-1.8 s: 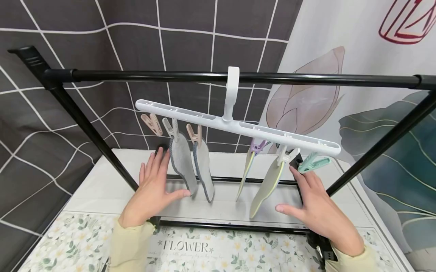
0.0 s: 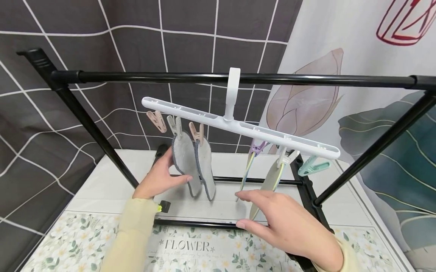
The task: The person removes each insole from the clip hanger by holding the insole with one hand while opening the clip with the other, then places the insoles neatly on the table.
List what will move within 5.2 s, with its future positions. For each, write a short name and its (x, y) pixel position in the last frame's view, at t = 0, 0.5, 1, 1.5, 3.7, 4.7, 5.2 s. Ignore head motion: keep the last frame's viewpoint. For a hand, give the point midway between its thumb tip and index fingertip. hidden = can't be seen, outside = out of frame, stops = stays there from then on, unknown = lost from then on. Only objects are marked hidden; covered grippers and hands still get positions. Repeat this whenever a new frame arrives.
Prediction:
gray-blue plush insole: (186, 162) (181, 166) (177, 167) (178, 171) hidden (177, 163) (177, 161)
left hand: (190, 159) (190, 160) (187, 163) (184, 171) unknown
right hand: (240, 210) (222, 194) (208, 185) (189, 169) (164, 149) (167, 148) (168, 148)

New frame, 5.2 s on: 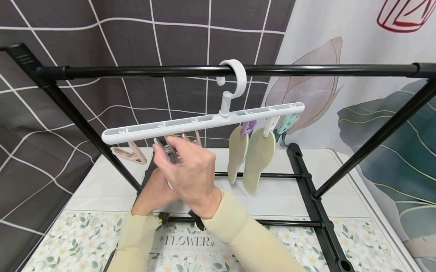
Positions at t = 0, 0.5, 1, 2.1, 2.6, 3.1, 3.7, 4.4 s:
gray-blue plush insole: (174, 158) (172, 157) (173, 158) (176, 182) (176, 185) (176, 190) (178, 205) (185, 229)
white clip hanger: (223, 119) (223, 119) (224, 118) (233, 118) (239, 118) (241, 119) stops
left hand: (190, 174) (189, 174) (188, 176) (185, 177) (184, 180) (181, 187) (178, 204) (187, 228)
right hand: (163, 144) (162, 144) (162, 143) (169, 139) (171, 138) (171, 135) (171, 135) (176, 129)

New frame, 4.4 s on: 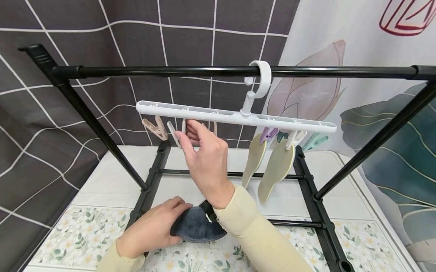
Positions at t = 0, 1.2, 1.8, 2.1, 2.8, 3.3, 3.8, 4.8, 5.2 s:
gray-blue plush insole: (188, 225) (189, 240) stops
gray-blue plush insole: hidden hidden hidden hidden (220, 180) (220, 180) (220, 180) (215, 171) (215, 173)
left hand: (189, 225) (189, 242) (191, 244) (190, 244) (194, 233) (197, 203) (202, 185) (220, 173) (220, 173)
right hand: (181, 127) (187, 128) (191, 133) (194, 137) (210, 143) (218, 138) (216, 136) (208, 133) (206, 133)

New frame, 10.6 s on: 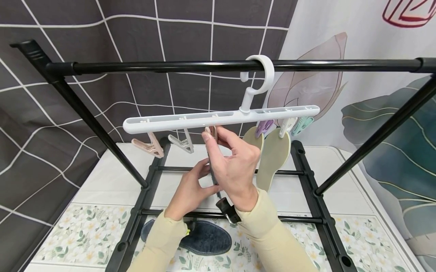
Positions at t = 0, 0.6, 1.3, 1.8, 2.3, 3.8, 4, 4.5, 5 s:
gray-blue plush insole: (213, 174) (212, 172) (211, 171) (210, 170) (207, 169) (199, 182) (198, 185) (194, 191) (192, 201)

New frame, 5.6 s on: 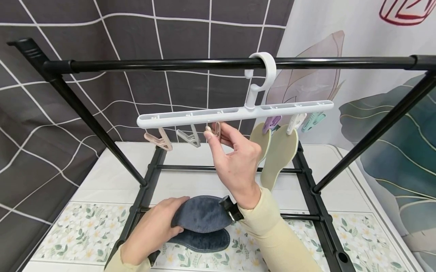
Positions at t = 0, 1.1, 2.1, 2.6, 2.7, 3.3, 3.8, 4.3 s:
gray-blue plush insole: (191, 215) (191, 238) (192, 252) (190, 258) stops
left hand: (187, 215) (186, 238) (183, 252) (186, 262) (188, 264) (185, 261) (187, 261) (189, 263)

